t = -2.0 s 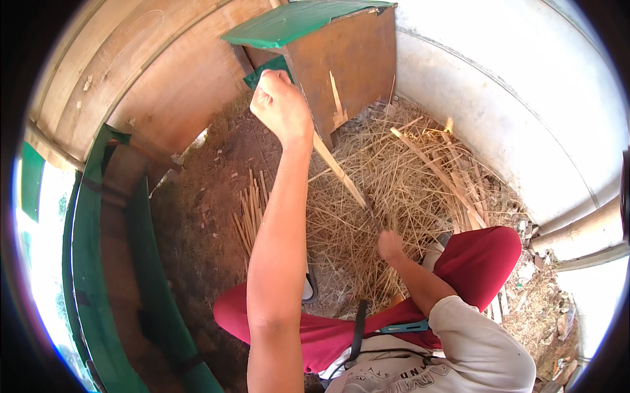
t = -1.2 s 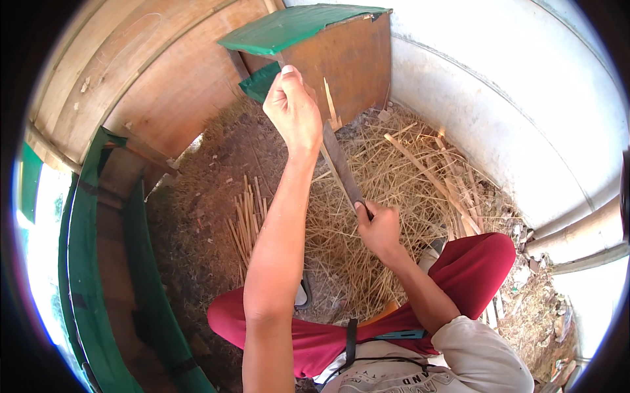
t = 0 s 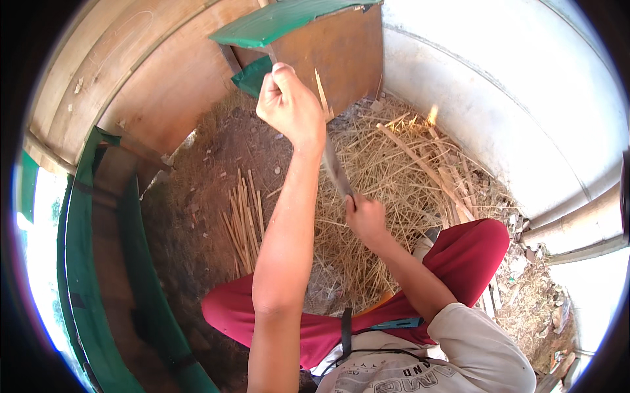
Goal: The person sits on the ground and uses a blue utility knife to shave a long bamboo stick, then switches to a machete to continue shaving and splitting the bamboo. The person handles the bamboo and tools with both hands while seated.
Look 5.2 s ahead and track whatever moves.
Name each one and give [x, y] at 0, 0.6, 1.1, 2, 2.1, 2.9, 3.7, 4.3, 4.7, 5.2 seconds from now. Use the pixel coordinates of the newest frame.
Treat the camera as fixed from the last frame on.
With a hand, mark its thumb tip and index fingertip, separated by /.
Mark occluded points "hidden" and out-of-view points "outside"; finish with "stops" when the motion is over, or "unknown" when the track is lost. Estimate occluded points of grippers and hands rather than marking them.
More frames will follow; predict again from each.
long pale bamboo strip: [330, 172] [325, 168] [307, 169] [310, 168] [308, 169] [288, 163] [221, 197] [272, 224] [265, 234] [286, 172]
machete with dark handle: [338, 172] [336, 168] [330, 179] [341, 196] [340, 197] [360, 219] [380, 209] [469, 286] [489, 270] [519, 153]
left hand: [277, 70]/[293, 90] [274, 72]/[293, 91] [245, 88]/[262, 106] [241, 83]/[260, 101] [241, 84]/[260, 102] [206, 95]/[222, 108] [93, 290]/[107, 293] [131, 279]/[144, 283] [109, 270]/[132, 272] [218, 89]/[244, 127]
right hand: [349, 198]/[353, 204] [349, 195]/[352, 199] [346, 214]/[350, 215] [356, 225]/[360, 226] [357, 227]/[360, 228] [373, 246]/[376, 246] [404, 226]/[412, 240] [470, 298]/[467, 310] [485, 282]/[481, 296] [513, 203]/[506, 206]

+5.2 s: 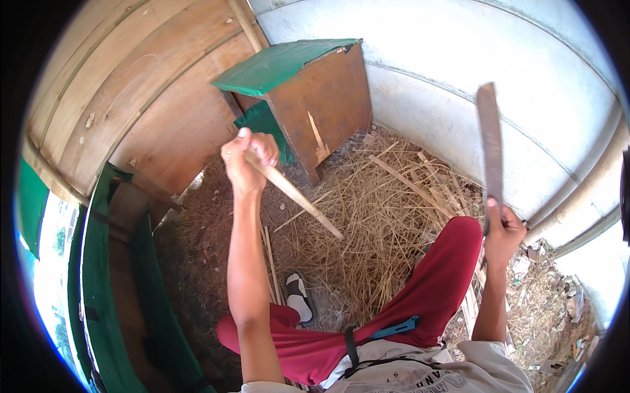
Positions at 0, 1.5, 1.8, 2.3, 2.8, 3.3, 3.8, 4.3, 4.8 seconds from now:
long pale bamboo strip: [292, 193] [312, 176] [308, 178] [308, 177] [314, 177] [315, 176] [317, 177] [319, 175] [307, 178]
machete with dark handle: [492, 157] [358, 134] [330, 186] [326, 156] [333, 168] [332, 166] [335, 166] [331, 155] [324, 154]
left hand: [238, 130]/[258, 159] [291, 102]/[294, 122] [279, 111]/[281, 131] [281, 109]/[282, 130] [295, 106]/[296, 128] [298, 105]/[298, 126] [305, 102]/[305, 124] [301, 101]/[302, 125] [280, 106]/[282, 128]
right hand: [493, 202]/[487, 206] [360, 176]/[367, 190] [344, 205]/[350, 211] [343, 183]/[352, 195] [343, 192]/[350, 200] [344, 194]/[352, 201] [346, 195]/[352, 202] [341, 178]/[348, 189] [340, 193]/[345, 201]

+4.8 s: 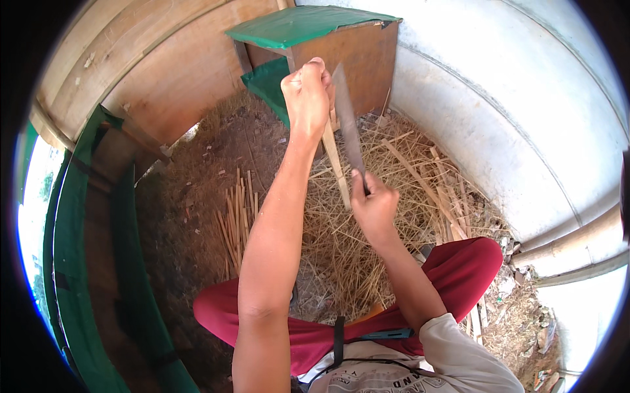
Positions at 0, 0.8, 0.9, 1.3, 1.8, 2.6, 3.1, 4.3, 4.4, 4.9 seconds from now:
machete with dark handle: [348, 128] [347, 156] [352, 171] [357, 188] [351, 168] [356, 176] [353, 196] [358, 177] [353, 162] [359, 214]
left hand: [318, 59]/[314, 86] [324, 54]/[320, 81] [323, 53]/[321, 79] [331, 55]/[327, 80] [323, 54]/[319, 80] [327, 52]/[322, 78] [310, 57]/[308, 82] [335, 51]/[329, 77] [332, 51]/[326, 77] [327, 52]/[323, 77]
right hand: [358, 176]/[361, 185] [359, 192]/[364, 202] [358, 206]/[363, 215] [366, 211]/[370, 215] [363, 190]/[372, 196] [364, 200]/[370, 208] [358, 218]/[365, 224] [362, 201]/[367, 212] [360, 196]/[365, 204] [360, 236]/[368, 237]

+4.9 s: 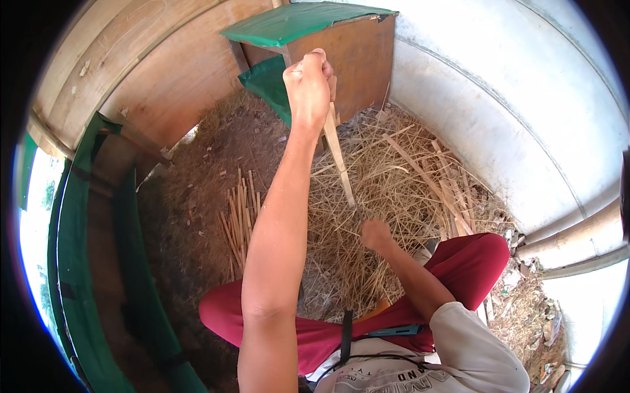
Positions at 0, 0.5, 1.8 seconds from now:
long pale bamboo strip: [335, 146] [334, 146] [319, 143]
machete with dark handle: [359, 211] [360, 199] [352, 194]
left hand: [318, 50]/[314, 76] [312, 51]/[309, 78] [295, 52]/[293, 77]
right hand: [362, 233]/[370, 234] [367, 214]/[376, 218] [365, 226]/[369, 221]

